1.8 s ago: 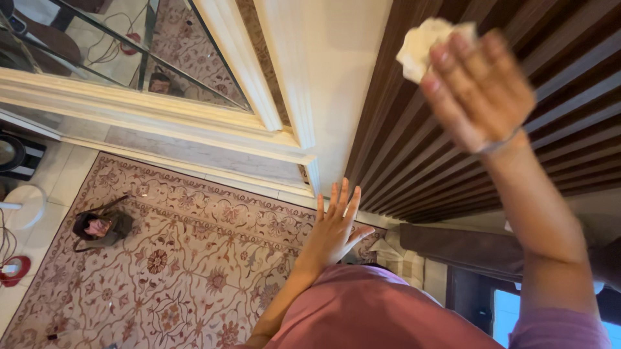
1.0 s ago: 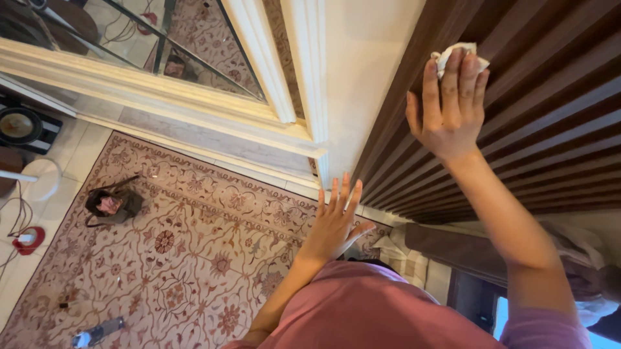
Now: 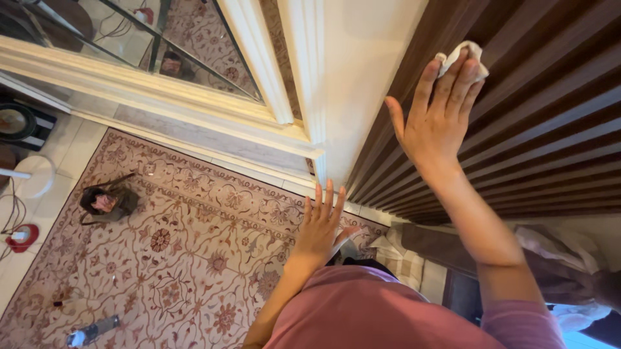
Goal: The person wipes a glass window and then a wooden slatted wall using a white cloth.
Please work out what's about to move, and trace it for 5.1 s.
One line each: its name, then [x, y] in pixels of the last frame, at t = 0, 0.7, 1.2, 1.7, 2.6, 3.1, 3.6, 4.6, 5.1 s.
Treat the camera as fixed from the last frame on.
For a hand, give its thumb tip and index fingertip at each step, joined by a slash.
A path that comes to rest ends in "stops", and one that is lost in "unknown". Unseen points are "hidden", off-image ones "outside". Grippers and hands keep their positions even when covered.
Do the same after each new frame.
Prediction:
white cloth: [462, 60] [409, 122] [514, 2] [445, 84] [460, 37] [422, 99] [465, 116] [421, 118] [476, 95]
left hand: [358, 229]/[340, 190] [351, 239]/[337, 197] [349, 243]/[340, 200] [344, 242]/[335, 199] [334, 234]/[322, 193] [332, 233]/[320, 192] [331, 238]/[319, 196] stops
right hand: [395, 109]/[439, 66] [373, 149]/[401, 123] [417, 62]/[485, 9] [385, 113]/[429, 85] [378, 64]/[436, 28] [370, 112]/[408, 91] [396, 129]/[445, 118] [370, 134]/[405, 116] [398, 122]/[466, 109]

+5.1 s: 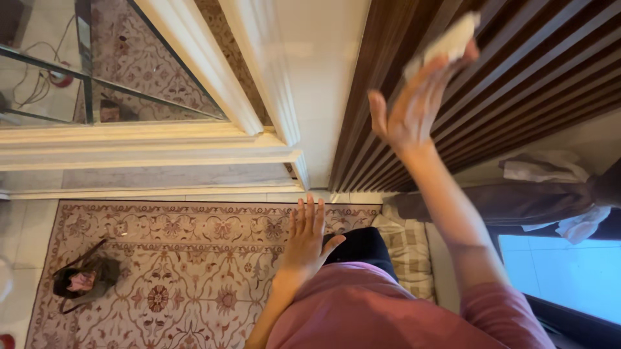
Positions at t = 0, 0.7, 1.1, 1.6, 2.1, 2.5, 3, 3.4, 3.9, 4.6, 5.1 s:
white cloth: [446, 45] [382, 116] [438, 11] [400, 72] [414, 79] [416, 17] [377, 98] [398, 87] outside [390, 79] [404, 79]
left hand: [343, 238]/[319, 200] [328, 233]/[301, 198] [335, 234]/[309, 199] [337, 236]/[310, 200] [335, 241]/[308, 204] [327, 238]/[300, 203] [335, 237]/[311, 199] [340, 240]/[316, 200] [343, 236]/[320, 198] [342, 241]/[318, 203] [343, 244]/[319, 204]
right hand: [376, 96]/[442, 62] [341, 141]/[375, 117] [368, 64]/[419, 27] [348, 102]/[382, 74] [360, 110]/[399, 90] [353, 63]/[386, 18] [348, 123]/[360, 98] [361, 122]/[382, 98] [365, 50]/outside [354, 106]/[375, 81] [403, 89]/[402, 83]

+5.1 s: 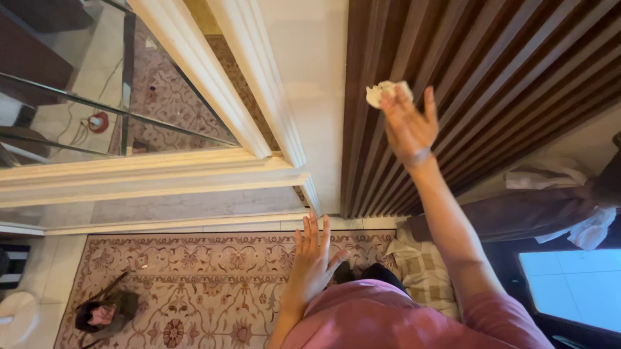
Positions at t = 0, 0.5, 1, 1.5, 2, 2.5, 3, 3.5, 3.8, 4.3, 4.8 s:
white cloth: [387, 94] [383, 45] [380, 92] [368, 111] [387, 94] [380, 107] [374, 116] [382, 36] [373, 85] [372, 77] [390, 54]
left hand: [348, 252]/[324, 216] [350, 252]/[325, 216] [350, 251]/[327, 214] [353, 252]/[329, 215] [350, 252]/[325, 215] [344, 248]/[318, 212] [345, 248]/[321, 213] [351, 245]/[324, 210] [351, 229]/[325, 196] [354, 222]/[327, 188] [353, 226]/[326, 194]
right hand: [388, 103]/[385, 97] [394, 42]/[382, 24] [381, 95]/[372, 84] [375, 110]/[375, 105] [409, 88]/[402, 77] [394, 39]/[388, 26] [379, 132]/[370, 126] [387, 55]/[377, 41] [374, 101]/[360, 97] [381, 87]/[365, 86] [364, 109]/[368, 70]

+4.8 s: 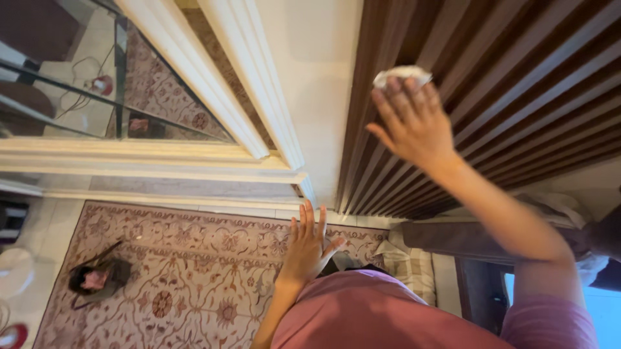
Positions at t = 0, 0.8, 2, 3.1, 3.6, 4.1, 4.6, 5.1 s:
white cloth: [402, 78] [389, 112] [387, 128] [388, 108] [420, 63] [403, 100] [412, 76] [413, 75]
left hand: [343, 242]/[320, 206] [342, 244]/[319, 211] [336, 236]/[312, 205] [326, 243]/[301, 212] [328, 250]/[304, 218] [336, 254]/[309, 220] stops
right hand: [368, 129]/[377, 92] [346, 136]/[370, 112] [352, 145]/[386, 122] [343, 131]/[382, 106] [360, 108]/[414, 78] [349, 128]/[389, 102] [356, 113]/[395, 81] [361, 112]/[395, 79]

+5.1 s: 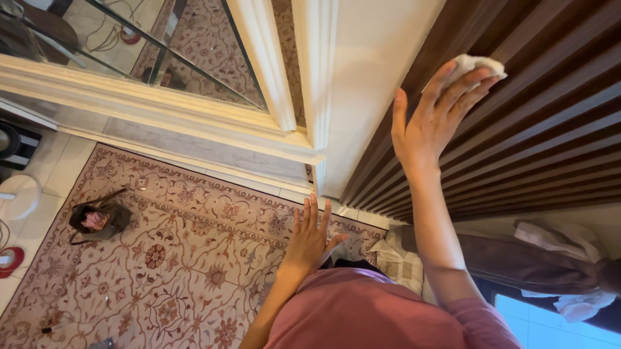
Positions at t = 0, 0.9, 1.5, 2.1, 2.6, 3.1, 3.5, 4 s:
white cloth: [471, 69] [446, 85] [424, 109] [479, 48] [456, 86] [439, 107] [496, 49] [451, 80]
left hand: [346, 237]/[325, 200] [349, 232]/[329, 193] [359, 231]/[341, 191] [360, 229]/[342, 190] [354, 233]/[335, 193] stops
right hand: [404, 98]/[452, 70] [391, 112]/[433, 82] [382, 129]/[416, 107] [400, 83]/[449, 56] [388, 104]/[435, 84] [389, 123]/[437, 106] [420, 87]/[466, 56] [391, 108]/[433, 80]

